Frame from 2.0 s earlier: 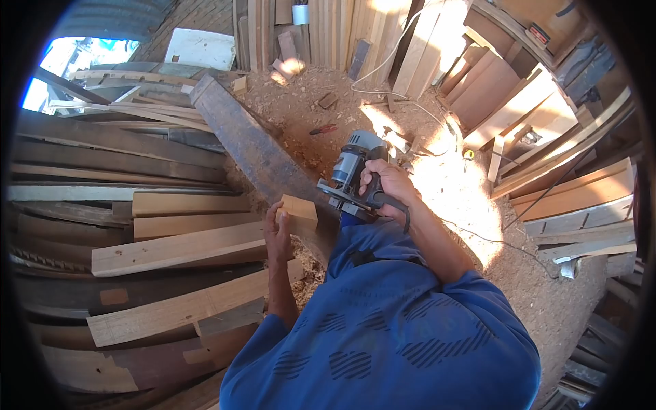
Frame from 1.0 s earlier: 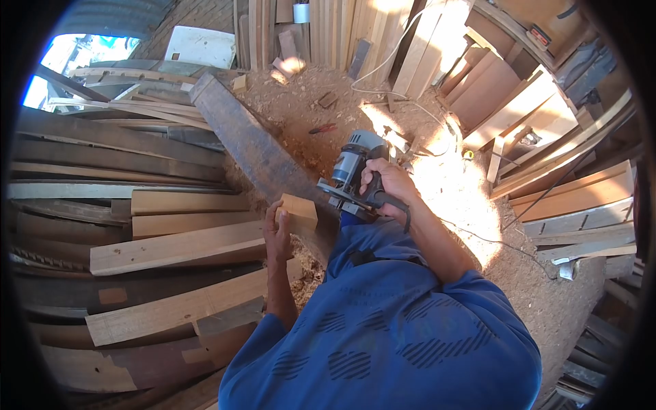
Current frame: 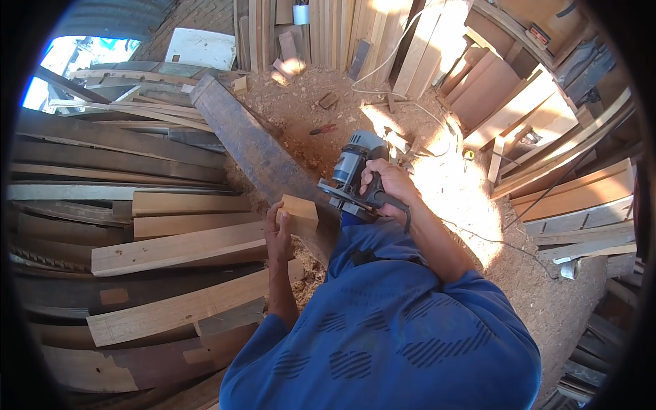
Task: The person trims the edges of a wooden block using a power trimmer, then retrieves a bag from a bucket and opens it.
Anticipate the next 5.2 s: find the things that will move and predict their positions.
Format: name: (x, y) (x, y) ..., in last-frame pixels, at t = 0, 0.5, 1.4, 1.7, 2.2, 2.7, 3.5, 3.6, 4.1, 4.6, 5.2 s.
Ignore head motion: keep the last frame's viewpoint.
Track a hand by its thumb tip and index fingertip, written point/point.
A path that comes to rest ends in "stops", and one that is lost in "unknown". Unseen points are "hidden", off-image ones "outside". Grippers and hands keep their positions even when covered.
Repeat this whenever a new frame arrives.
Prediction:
light wooden block: (300, 213) (298, 215) (295, 219) (291, 232) (297, 221) (293, 197) (289, 195) stops
left hand: (285, 213)/(284, 204) (285, 213)/(283, 204) (278, 219)/(278, 212) (278, 247)/(276, 236) (292, 230)/(291, 228) (306, 206)/(283, 194) (312, 205)/(286, 191) stops

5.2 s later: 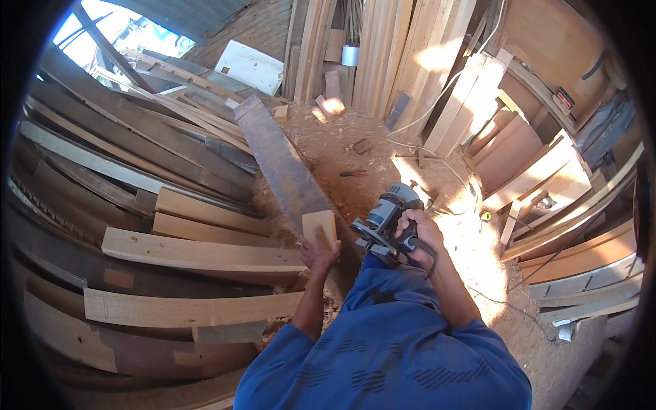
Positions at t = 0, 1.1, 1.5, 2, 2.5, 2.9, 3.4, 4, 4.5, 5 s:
gray power trimmer: (386, 220) (391, 217) (393, 219) (394, 218) (394, 218) (393, 219) (399, 212) (436, 171) (405, 170) (390, 174)
light wooden block: (319, 230) (321, 228) (320, 228) (322, 229) (321, 229) (322, 229) (321, 228) (329, 223) (325, 210) (328, 195)
left hand: (339, 244)/(316, 225) (338, 244)/(317, 225) (338, 244)/(317, 226) (338, 243)/(316, 225) (338, 244)/(317, 225) (339, 244)/(316, 226) (337, 244)/(316, 224) (333, 218)/(317, 201) (330, 214)/(316, 199) (335, 205)/(324, 186)
right hand: (407, 211)/(407, 215) (408, 210)/(408, 216) (409, 211)/(408, 216) (408, 210)/(407, 216) (408, 210)/(407, 214) (409, 208)/(408, 215) (426, 201)/(426, 203) (449, 162)/(449, 163) (410, 162)/(410, 163) (402, 174)/(400, 176)

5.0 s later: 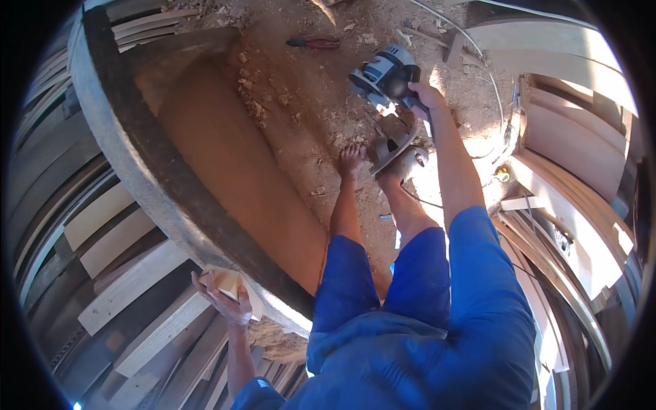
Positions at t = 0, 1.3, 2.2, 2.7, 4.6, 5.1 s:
gray power trimmer: (383, 77) (398, 83) (398, 83) (398, 83) hidden hidden
light wooden block: (226, 285) (235, 297) (215, 286) (184, 250) hidden hidden
left hand: (242, 288)/(211, 283) (246, 289)/(206, 272) (226, 277)/(185, 260) (185, 241)/(153, 235) (496, 334)/(496, 328) (489, 338)/(490, 333)
right hand: (407, 85)/(402, 86) (472, 240)/(471, 238) (455, 251)/(454, 250) (428, 300)/(424, 297) outside outside

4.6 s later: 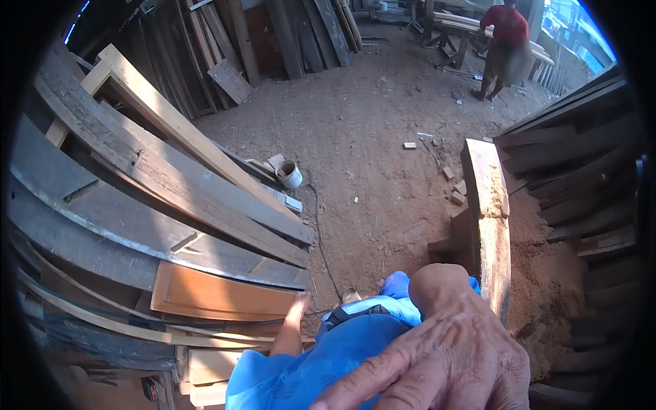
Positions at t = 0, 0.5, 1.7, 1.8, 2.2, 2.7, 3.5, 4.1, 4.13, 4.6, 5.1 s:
left hand: (310, 289)/(311, 289) (318, 206)/(317, 212) (339, 77)/(338, 81) (344, 78)/(344, 81) (354, 55)/(354, 59) (369, 21)/(368, 23) (366, 17)/(366, 19) (371, 14)/(370, 17) (372, 12)/(371, 16) (368, 10)/(365, 14) (351, 5)/(351, 7)
right hand: outside (419, 19)/(369, 8) (389, 44)/(391, 47) (388, 34)/(389, 37) (392, 33)/(394, 36) (411, 53)/(412, 55) (400, 23)/(400, 24) (403, 19)/(404, 19) (403, 17)/(403, 17) (380, 0)/(380, 1) (381, 6)/(382, 6)

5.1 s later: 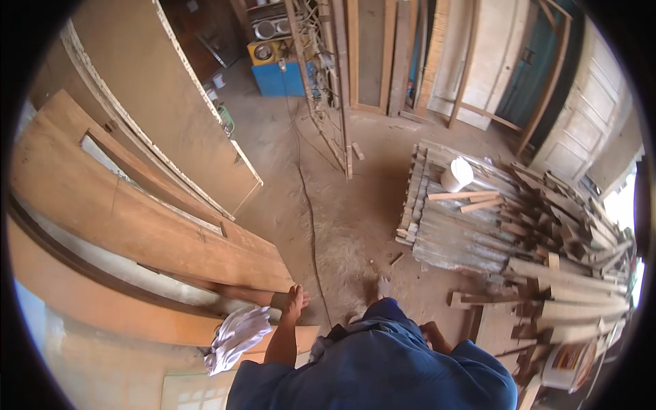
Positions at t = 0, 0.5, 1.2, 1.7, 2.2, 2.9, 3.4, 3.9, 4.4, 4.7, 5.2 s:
left hand: (304, 291)/(303, 289) (312, 264)/(314, 267) (253, 148)/(253, 153) (249, 145)/(251, 149) (210, 106)/(211, 109) (215, 83)/(217, 84) (209, 72)/(209, 74) (220, 59)/(221, 60) (230, 49)/(230, 50) (244, 32)/(244, 33) (256, 34)/(255, 35)
right hand: (416, 335)/(417, 335) (376, 195)/(378, 194) (331, 153)/(333, 153) (275, 105)/(276, 104) (262, 91)/(264, 91) (245, 68)/(245, 68) (245, 62)/(246, 62) (253, 51)/(253, 51) (255, 39)/(255, 39) (261, 45)/(260, 45) (285, 28)/(285, 29)

